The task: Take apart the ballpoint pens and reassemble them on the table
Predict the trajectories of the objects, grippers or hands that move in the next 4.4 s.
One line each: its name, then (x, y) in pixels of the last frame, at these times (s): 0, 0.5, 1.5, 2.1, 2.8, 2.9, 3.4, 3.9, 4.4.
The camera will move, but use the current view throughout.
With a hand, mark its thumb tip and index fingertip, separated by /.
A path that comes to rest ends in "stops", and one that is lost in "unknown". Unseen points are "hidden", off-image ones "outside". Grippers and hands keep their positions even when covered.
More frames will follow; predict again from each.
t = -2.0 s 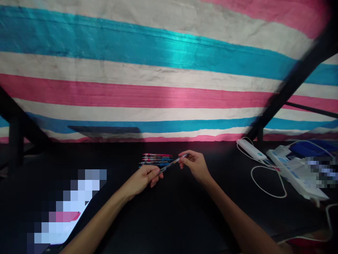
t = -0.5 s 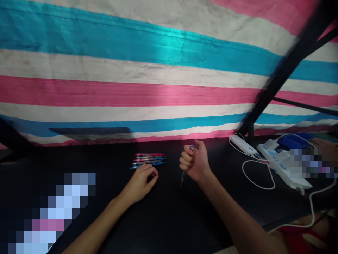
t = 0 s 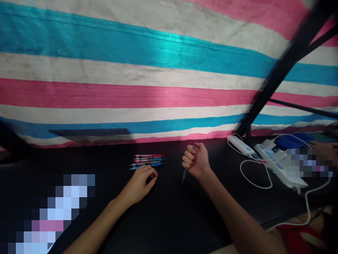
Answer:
dark grey ballpoint pen: (189, 165) (188, 164) (186, 171) hidden hidden hidden hidden (180, 166) (180, 166)
blue ballpoint pen: (147, 166) (147, 166) (150, 166) (146, 162) (154, 160) (156, 158) (157, 158) (156, 171) (153, 174)
left hand: (156, 176)/(158, 179) (155, 176)/(158, 179) (145, 169)/(148, 169) (147, 162)/(147, 159) (142, 161)/(141, 156) (142, 161)/(140, 156) (142, 161)/(141, 157) (149, 172)/(151, 172) (146, 172)/(143, 176)
right hand: (194, 143)/(196, 154) (194, 141)/(194, 153) (182, 162)/(183, 161) (183, 163)/(182, 155) (165, 163)/(164, 161) (167, 161)/(166, 158) (168, 160)/(169, 163) (162, 168)/(165, 179) (158, 178)/(157, 181)

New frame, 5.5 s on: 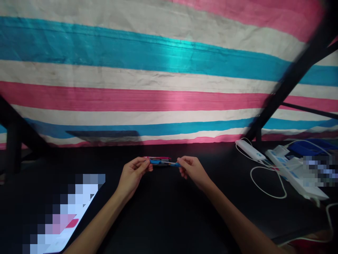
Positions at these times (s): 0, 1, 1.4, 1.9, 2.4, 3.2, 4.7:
blue ballpoint pen: (165, 163) (165, 162) (167, 160) (166, 163) (165, 162) (169, 155) (167, 162)
left hand: (150, 162)/(150, 162) (152, 163)/(151, 163) (152, 163)/(152, 162) (152, 164)/(151, 163) (152, 163)/(152, 162) (145, 159)/(144, 156) (152, 163)/(152, 161)
right hand: (178, 159)/(176, 164) (178, 159)/(176, 160) (178, 163)/(178, 159) (178, 158)/(177, 163) (178, 158)/(177, 162) (185, 156)/(186, 150) (178, 164)/(178, 157)

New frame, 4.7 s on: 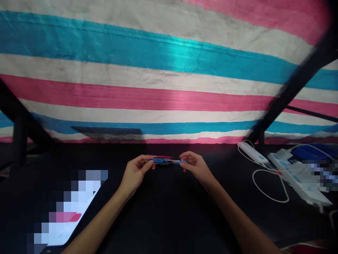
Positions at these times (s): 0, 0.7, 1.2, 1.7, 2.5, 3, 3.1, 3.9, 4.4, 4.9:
blue ballpoint pen: (169, 161) (169, 162) (168, 162) (168, 163) (170, 164) (174, 163) (174, 164) (199, 167) (198, 170) (197, 172)
left hand: (154, 161)/(154, 159) (156, 162)/(156, 160) (156, 162)/(155, 160) (155, 162)/(155, 160) (157, 165)/(156, 164) (165, 173)/(162, 182) (163, 172)/(161, 182) (172, 184)/(172, 183) (169, 181)/(169, 185) (169, 181)/(168, 186)
right hand: (180, 163)/(180, 156) (180, 160)/(179, 156) (179, 164)/(178, 162) (181, 160)/(178, 159) (181, 162)/(185, 171) (186, 153)/(186, 164) (185, 154)/(186, 166) (208, 144)/(207, 155) (203, 148)/(206, 159) (203, 149)/(205, 159)

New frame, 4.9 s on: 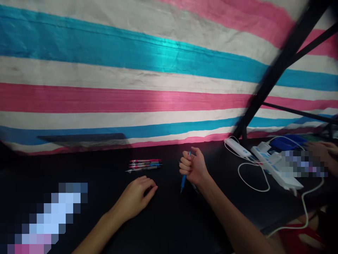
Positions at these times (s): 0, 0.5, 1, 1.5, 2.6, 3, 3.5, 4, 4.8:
grey ballpoint pen: (143, 169) (143, 169) (143, 169) (143, 169) (144, 171) (144, 172) (148, 164) (146, 170) (149, 166)
left hand: (156, 187)/(156, 192) (155, 185)/(157, 187) (141, 176)/(143, 171) (138, 175)/(140, 171) (138, 176)/(140, 172) (138, 176)/(141, 175) (149, 175)/(150, 173) (145, 171)/(144, 166) (139, 168)/(138, 163)
right hand: (190, 150)/(192, 160) (189, 150)/(192, 160) (190, 150)/(194, 158) (184, 160)/(183, 159) (179, 175)/(177, 164) (179, 169)/(180, 164) (166, 168)/(166, 165) (160, 175)/(159, 172) (166, 168)/(166, 163)

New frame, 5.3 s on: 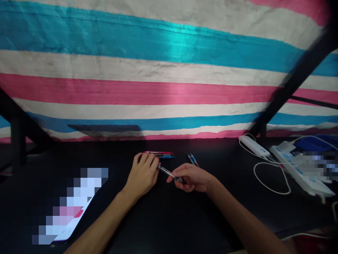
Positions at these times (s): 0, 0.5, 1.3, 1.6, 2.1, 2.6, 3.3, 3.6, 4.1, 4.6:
grey ballpoint pen: (167, 172) (165, 180) (166, 173) (169, 163) (169, 158) (170, 158) (170, 159) (171, 158) (171, 156) (171, 153)
left hand: (157, 165)/(159, 163) (164, 171)/(162, 174) (160, 174)/(160, 172) (159, 165)/(160, 162) (158, 161)/(158, 157) (158, 161)/(157, 157) (159, 162)/(158, 157) (159, 162)/(158, 157) (157, 161)/(157, 156) (153, 158)/(152, 153)
right hand: (172, 175)/(168, 183) (166, 185)/(175, 189) (167, 176)/(171, 176) (176, 161)/(178, 168) (179, 157)/(178, 162) (178, 161)/(179, 157) (180, 158)/(180, 155) (180, 161)/(181, 154) (184, 158)/(186, 149) (190, 152)/(193, 144)

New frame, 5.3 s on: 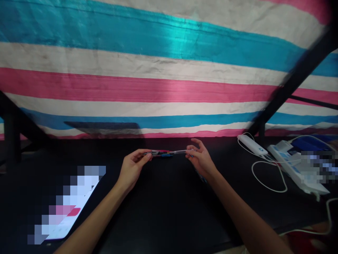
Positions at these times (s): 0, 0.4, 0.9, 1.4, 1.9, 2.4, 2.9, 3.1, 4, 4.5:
grey ballpoint pen: (169, 152) (171, 157) (171, 158) (170, 158) (169, 159) (170, 158) (170, 160) (171, 161) (173, 163) (194, 151)
left hand: (151, 155)/(151, 151) (159, 161)/(158, 156) (159, 161)/(158, 156) (159, 161)/(158, 156) (159, 161)/(158, 156) (158, 160)/(157, 156) (156, 156)/(158, 167) (157, 159)/(156, 169) (157, 167)/(162, 165) (172, 181)/(173, 174)
right hand: (188, 151)/(193, 140) (179, 159)/(185, 145) (178, 159)/(181, 154) (178, 156)/(177, 160) (176, 160)/(177, 164) (174, 164)/(176, 163) (176, 161)/(175, 160) (176, 161)/(177, 162) (179, 157)/(185, 168) (198, 141)/(194, 143)

